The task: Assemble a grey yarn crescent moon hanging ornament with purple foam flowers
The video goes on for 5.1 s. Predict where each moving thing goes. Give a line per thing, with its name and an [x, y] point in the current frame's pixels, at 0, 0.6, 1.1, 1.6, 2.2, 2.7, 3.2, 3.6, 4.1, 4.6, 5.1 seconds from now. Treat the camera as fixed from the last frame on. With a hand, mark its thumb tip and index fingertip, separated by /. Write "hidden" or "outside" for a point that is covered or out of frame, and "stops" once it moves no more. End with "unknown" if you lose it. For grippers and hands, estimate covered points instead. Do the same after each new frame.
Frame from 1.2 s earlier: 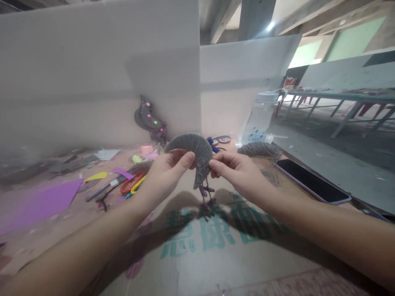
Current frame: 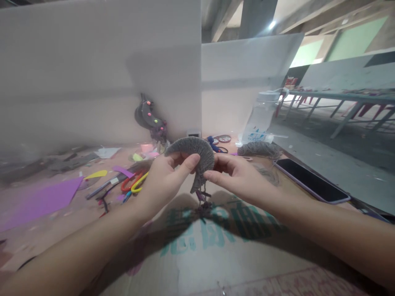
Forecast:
grey yarn crescent ornament with purple flowers: [201, 152] [198, 149] [189, 140] [191, 143] [192, 144] [193, 143] [193, 142] [193, 142] [193, 143] stops
small pink thread snips: hidden hidden [237, 156] [237, 156] [237, 156] [234, 155] [243, 153] [235, 136] [207, 154] [211, 154] [212, 154]
left hand: [199, 156]/[197, 165] [195, 150]/[194, 160] [183, 141]/[183, 146] [185, 143]/[185, 151] [186, 144]/[186, 152] [187, 145]/[188, 154] [187, 143]/[187, 155] [188, 143]/[191, 152] [188, 143]/[188, 153] [189, 143]/[188, 152] [191, 145]/[189, 156]
right hand: [203, 173]/[200, 171] [230, 134]/[217, 137] [231, 140]/[234, 146] [242, 152]/[241, 153] [243, 151]/[243, 153] [242, 157]/[240, 157] [246, 156]/[241, 150] [246, 132]/[237, 138] [220, 159]/[208, 145] [221, 157]/[210, 146] [221, 157]/[209, 148]

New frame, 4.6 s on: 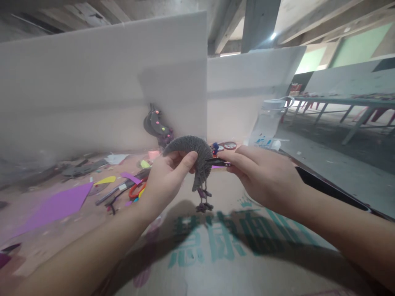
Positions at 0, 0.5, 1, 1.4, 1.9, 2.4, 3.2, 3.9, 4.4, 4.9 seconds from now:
grey yarn crescent ornament with purple flowers: [201, 151] [203, 153] [203, 153] [205, 155] [207, 157] [199, 154] [204, 159] [203, 158] [204, 158] [210, 159]
small pink thread snips: [220, 163] [220, 163] [225, 158] [224, 163] [225, 164] [228, 162] [225, 171] [223, 174] [231, 162] [228, 170]
left hand: [197, 152]/[196, 160] [199, 154]/[197, 164] [200, 154]/[200, 163] [201, 156]/[199, 168] [203, 157]/[201, 170] [194, 153]/[197, 162] [204, 157]/[207, 167] [203, 157]/[206, 169] [202, 157]/[202, 169] [205, 161]/[201, 174]
right hand: [229, 166]/[218, 155] [229, 166]/[217, 157] [231, 163]/[222, 151] [227, 165]/[219, 154] [229, 165]/[218, 156] [231, 166]/[227, 157] [232, 171]/[222, 168] [230, 175]/[222, 167] [236, 165]/[229, 156] [225, 170]/[220, 166]

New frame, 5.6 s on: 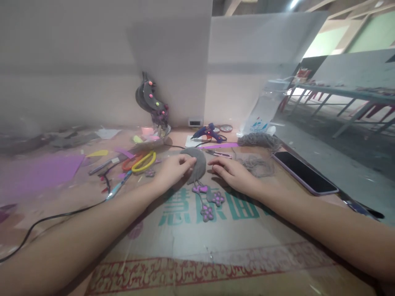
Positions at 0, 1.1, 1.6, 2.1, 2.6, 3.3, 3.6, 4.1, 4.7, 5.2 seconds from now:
grey yarn crescent ornament with purple flowers: [198, 160] [201, 173] stops
left hand: [197, 160]/[190, 172] [195, 182]/[201, 173] [195, 182]/[203, 173] [194, 182]/[204, 175] [194, 179]/[198, 167] [192, 172]/[189, 173] [195, 175]/[193, 176] [197, 181]/[194, 181] [196, 183]/[199, 182] [196, 186]/[197, 185]
right hand: [214, 166]/[209, 166] [217, 174]/[207, 177] [216, 178]/[204, 183] [215, 179]/[205, 183] [216, 179]/[204, 184] [216, 179]/[205, 183] [216, 179]/[205, 184] [217, 175]/[207, 172] [213, 178]/[205, 181] [213, 181]/[204, 184]

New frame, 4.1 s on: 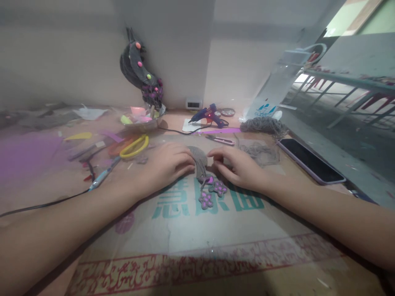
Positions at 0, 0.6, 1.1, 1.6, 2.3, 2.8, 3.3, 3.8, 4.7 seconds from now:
left hand: [196, 169]/[193, 169] [196, 171]/[198, 170] [196, 174]/[196, 173] [195, 170]/[199, 155] [194, 170]/[199, 156] [194, 169]/[200, 156] [194, 169]/[200, 165] [192, 167]/[198, 153] [193, 167]/[197, 152]
right hand: [219, 163]/[208, 159] [215, 166]/[205, 169] [214, 169]/[204, 172] [213, 166]/[203, 164] [212, 165]/[201, 163] [215, 157]/[219, 160] [217, 156]/[211, 158] [219, 156]/[214, 155] [221, 157]/[216, 158]

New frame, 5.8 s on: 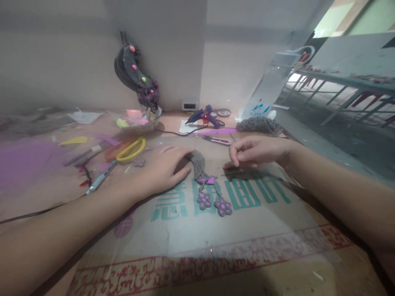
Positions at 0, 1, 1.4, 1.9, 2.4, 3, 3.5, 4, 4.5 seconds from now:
grey yarn crescent ornament with purple flowers: [198, 161] [197, 162] [197, 161] [197, 161] [197, 161] [196, 158] [197, 160] [199, 148] [196, 143]
left hand: [190, 168]/[194, 153] [190, 168]/[195, 156] [190, 169]/[196, 163] [190, 169]/[195, 163] [190, 169]/[195, 163] [186, 162]/[186, 146] [184, 160]/[187, 148] [180, 152]/[180, 149] [174, 144]/[176, 140]
right hand: [240, 164]/[240, 170] [217, 167]/[202, 164] [215, 167]/[201, 165] [216, 169]/[202, 167] [217, 168]/[203, 169] [217, 158]/[212, 161] [217, 159]/[210, 161] [219, 155]/[212, 158] [217, 158]/[218, 159]

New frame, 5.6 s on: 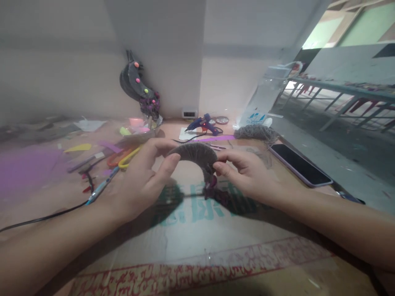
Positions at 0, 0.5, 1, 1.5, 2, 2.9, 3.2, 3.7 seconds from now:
grey yarn crescent ornament with purple flowers: [201, 155] [224, 131] [223, 123] [209, 142] [206, 146] stops
left hand: [175, 156]/[177, 147] [208, 194]/[211, 178] [194, 170]/[198, 163] [204, 148]/[202, 162] [207, 161]/[207, 164] [206, 159]/[206, 168] [206, 158]/[203, 170] [206, 161]/[203, 172]
right hand: [215, 163]/[213, 169] [226, 153]/[225, 154] [228, 145]/[227, 147] [215, 156]/[217, 159] [216, 152]/[218, 158] [211, 159]/[213, 159] [211, 158]/[213, 158] [208, 161]/[210, 160]

